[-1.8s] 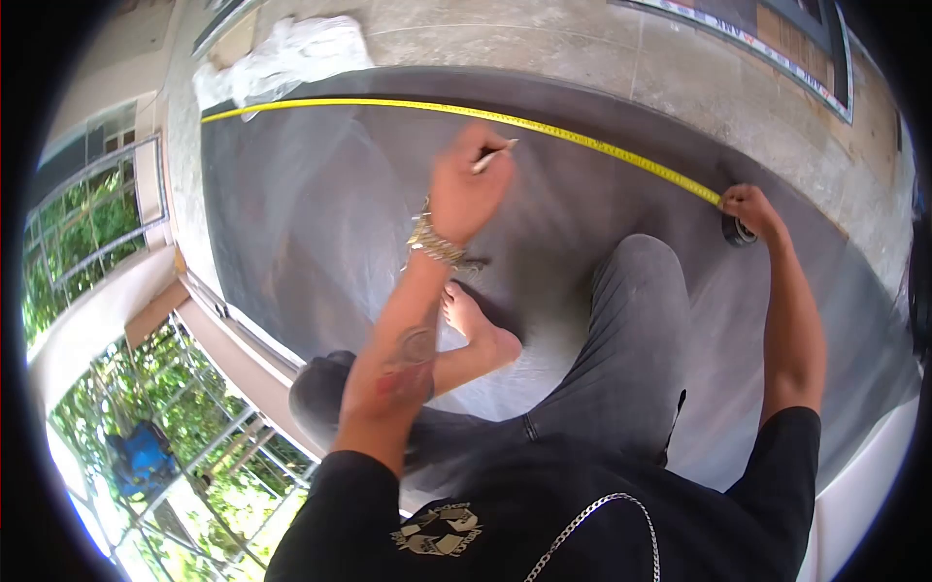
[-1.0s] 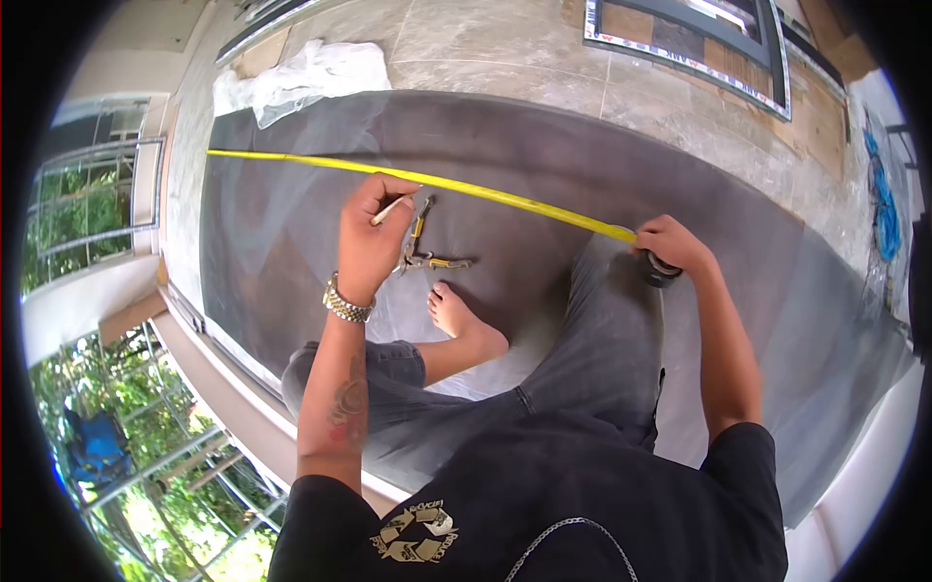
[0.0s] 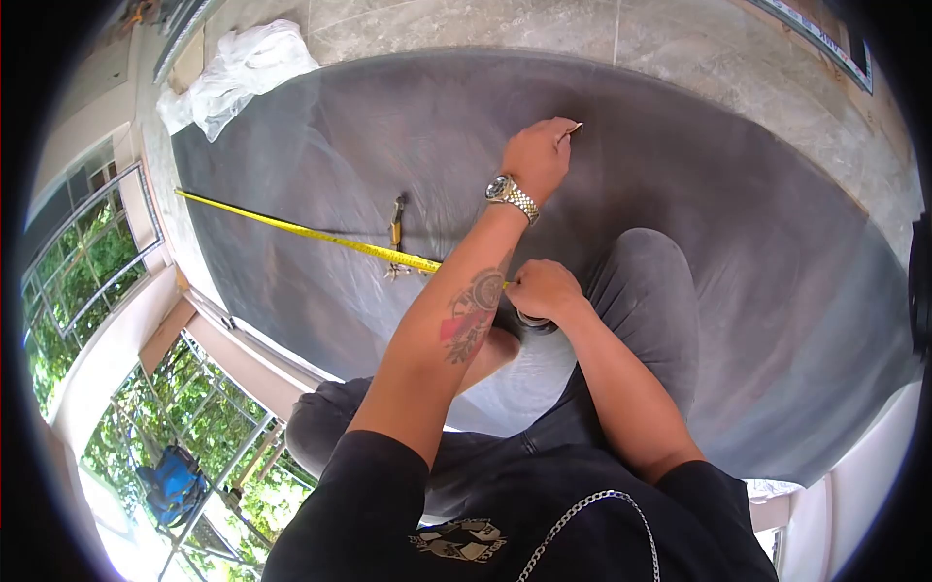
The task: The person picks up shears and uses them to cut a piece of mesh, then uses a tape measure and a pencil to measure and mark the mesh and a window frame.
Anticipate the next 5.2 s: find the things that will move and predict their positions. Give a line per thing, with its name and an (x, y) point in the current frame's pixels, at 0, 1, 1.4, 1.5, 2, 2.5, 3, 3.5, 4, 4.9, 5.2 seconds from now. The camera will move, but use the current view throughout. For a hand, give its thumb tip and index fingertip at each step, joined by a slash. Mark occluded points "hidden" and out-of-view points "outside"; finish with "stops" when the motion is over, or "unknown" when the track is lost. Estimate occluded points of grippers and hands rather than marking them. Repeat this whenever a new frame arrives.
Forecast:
black tape measure with yellow blade: (533, 314) (536, 321) (543, 321) (531, 320) (508, 334) (412, 355) (460, 393) (412, 439) (456, 456) (475, 430) (473, 430)
short pale pencil: (568, 132) (578, 131) (599, 165) (563, 172) (279, 495) (384, 572) outside (380, 557) (405, 555) (414, 557) (418, 558)
left hand: (566, 136)/(571, 126) (576, 142)/(576, 133) (591, 172)/(591, 155) (559, 187)/(562, 164) (282, 501)/(263, 483) (381, 573)/(370, 568) outside/(373, 579) (387, 559)/(378, 554) (412, 557)/(402, 554) (421, 559)/(412, 556) (425, 561)/(416, 558)
right hand: (515, 287)/(522, 292) (508, 289)/(516, 283) (500, 294)/(509, 273) (490, 295)/(489, 278) (481, 331)/(483, 326) (387, 348)/(393, 353) (428, 388)/(435, 387) (390, 440)/(395, 434) (439, 452)/(439, 451) (454, 426)/(457, 426) (453, 428)/(456, 427)

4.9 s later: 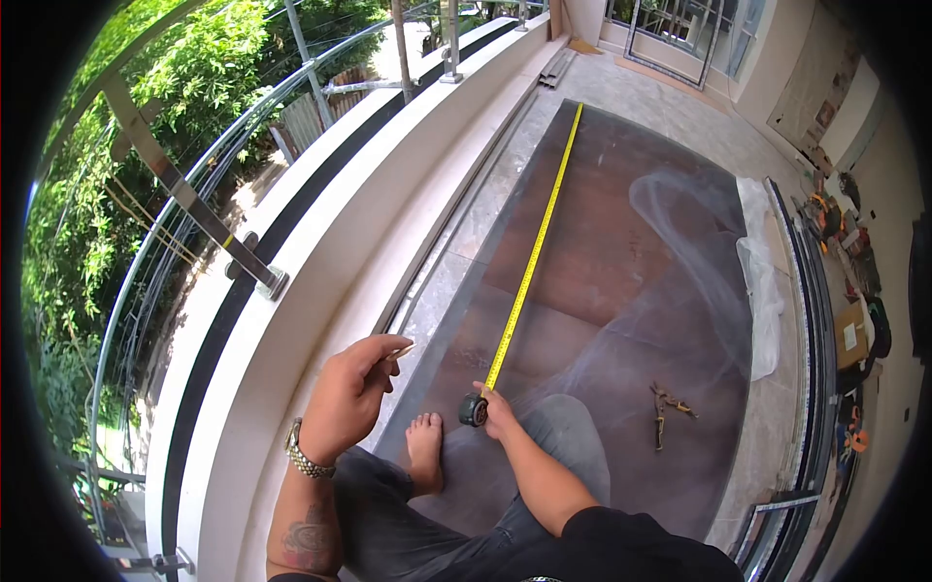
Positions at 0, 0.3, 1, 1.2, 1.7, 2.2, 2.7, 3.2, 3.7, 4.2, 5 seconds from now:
black tape measure with yellow blade: (473, 410) (470, 406) (469, 403) (468, 402) (464, 401) (460, 400) stops
short pale pencil: (400, 351) (391, 356) (389, 349) (389, 346) (379, 347) (368, 352) (366, 352) (369, 351) (367, 353) stops
left hand: (389, 367)/(406, 347) (377, 373)/(394, 351) (376, 365)/(394, 347) (376, 364)/(392, 344) (364, 364)/(382, 344) (353, 368)/(370, 350) (352, 368)/(368, 350) (355, 368)/(371, 350) (353, 369)/(369, 351) (353, 370)/(368, 351) (347, 375)/(362, 354)
right hand: (486, 387)/(474, 384) (482, 384)/(470, 380) (481, 380)/(467, 377) (480, 380)/(466, 377) (475, 378)/(462, 376) (471, 375)/(459, 374) stops

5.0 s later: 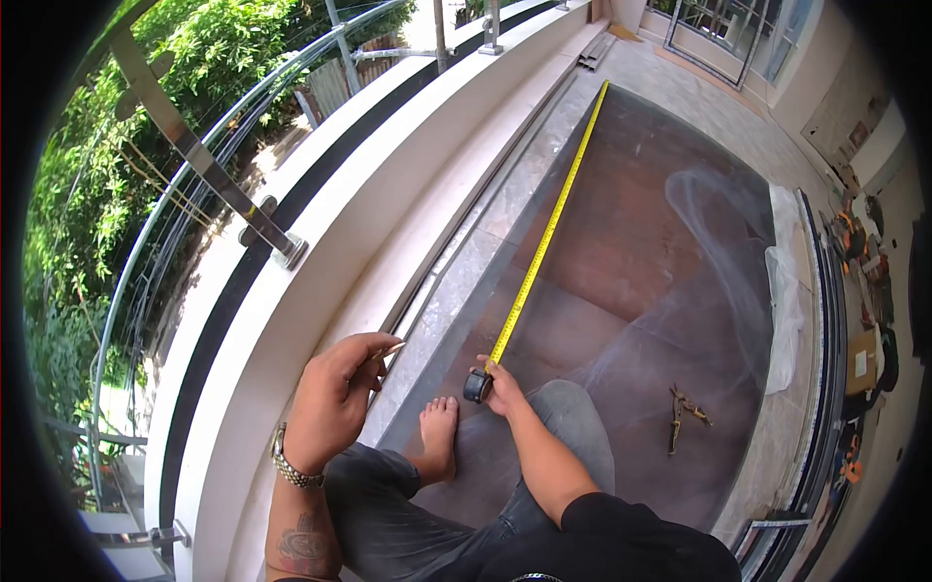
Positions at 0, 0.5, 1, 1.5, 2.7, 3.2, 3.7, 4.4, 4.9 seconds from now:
black tape measure with yellow blade: (477, 384) (476, 382) (471, 384) (463, 381) (458, 378) (452, 379) (446, 377) (411, 427) (403, 446)
short pale pencil: (392, 348) (387, 345) (381, 343) hidden hidden (416, 375) (447, 383) (412, 433) (405, 453)
left hand: (374, 370)/(393, 347) (370, 369)/(390, 344) (365, 358)/(384, 339) (333, 350)/(345, 340) (343, 354)/(354, 347) (423, 390)/(416, 376) (450, 395)/(437, 384) (416, 447)/(404, 437) (397, 461)/(397, 456)

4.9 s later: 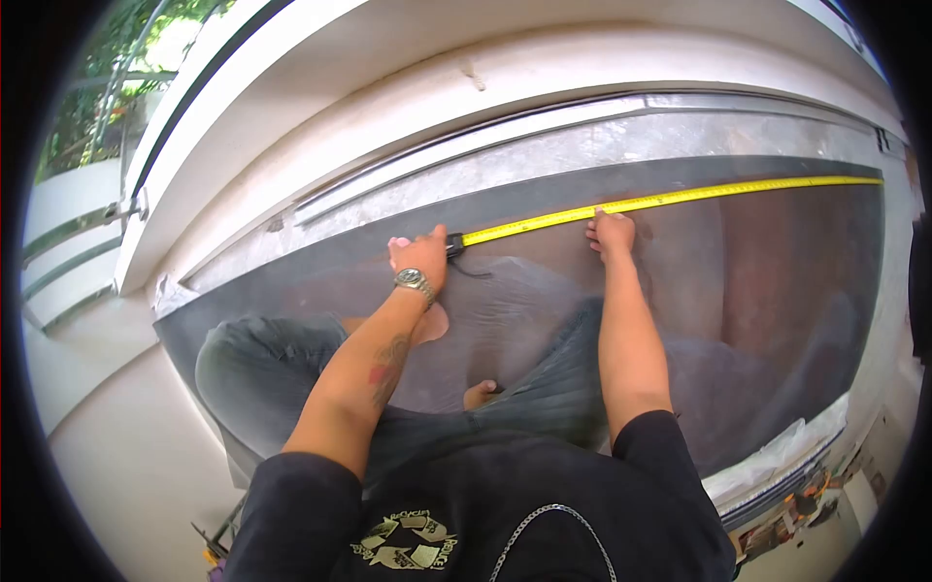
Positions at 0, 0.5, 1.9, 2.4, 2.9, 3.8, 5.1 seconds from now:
black tape measure with yellow blade: (453, 244) (463, 249) (428, 249) (422, 249) (432, 250) stops
short pale pencil: (447, 249) hidden hidden hidden hidden (492, 184) (507, 219)
left hand: (431, 250)/(436, 243) (470, 264)/(449, 246) (448, 253)/(416, 250) (445, 255)/(411, 244) (452, 219)/(433, 205) (497, 178)/(507, 183) (514, 219)/(514, 220)
right hand: (595, 211)/(592, 219) (597, 211)/(592, 223) (594, 212)/(592, 221) (695, 276)/(714, 291) (696, 276)/(716, 291) unknown

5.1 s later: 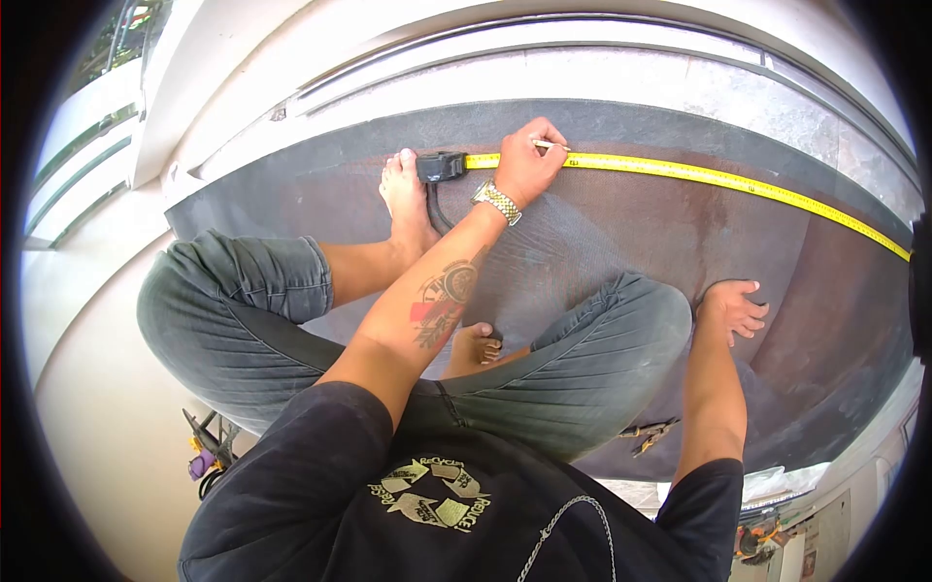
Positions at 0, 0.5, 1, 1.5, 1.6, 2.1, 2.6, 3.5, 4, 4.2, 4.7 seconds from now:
black tape measure with yellow blade: (441, 166) (441, 166) (441, 166) (441, 166) (441, 166) (441, 166) (441, 166) (443, 158) (440, 145) (441, 146) (445, 138)
short pale pencil: (549, 145) (546, 148) (540, 144) (530, 145) (531, 147) (530, 145) (522, 146) hidden hidden hidden hidden
left hand: (559, 147)/(558, 148) (555, 148)/(555, 148) (549, 147)/(549, 147) (545, 148)/(548, 149) (541, 148)/(544, 150) (536, 144)/(541, 145) (527, 145)/(534, 143) (457, 166)/(435, 138) (454, 157)/(432, 130) (453, 158)/(434, 129) (476, 135)/(459, 106)

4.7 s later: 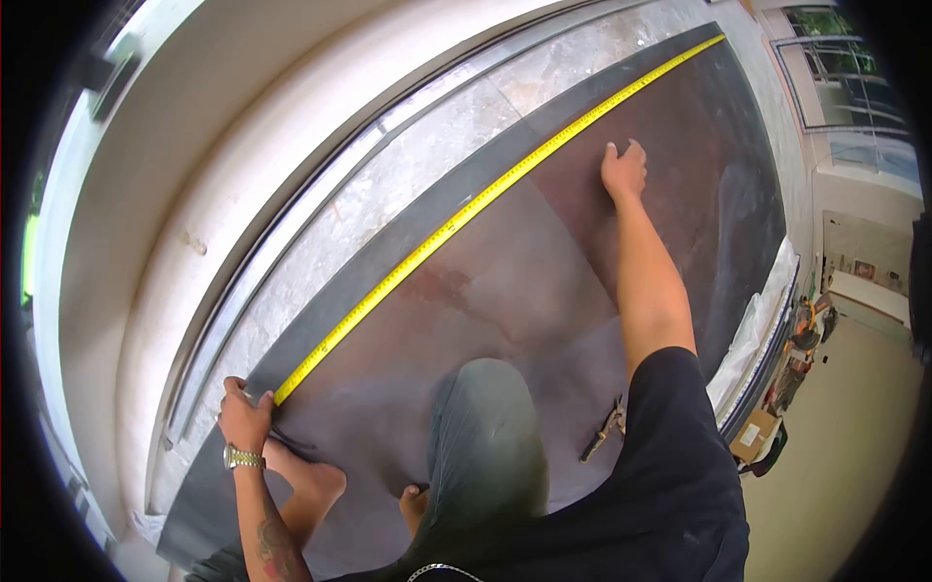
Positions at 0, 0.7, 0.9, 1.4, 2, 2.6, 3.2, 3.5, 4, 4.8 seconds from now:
short pale pencil: hidden (673, 116) (681, 111) (677, 113) (666, 119) (663, 122) (670, 117) (675, 108) (675, 115) (419, 541)
left hand: (267, 397)/(243, 387) (671, 129)/(675, 119) (682, 123)/(684, 113) (679, 123)/(679, 114) (670, 128)/(668, 119) (666, 130)/(665, 122) (674, 125)/(674, 116) (680, 123)/(681, 113) (681, 139)/(678, 132) (414, 537)/(413, 521)
right hand: (607, 146)/(631, 141) (695, 186)/(712, 189) (694, 188)/(709, 190) (691, 189)/(701, 193) (728, 74)/(733, 74) unknown

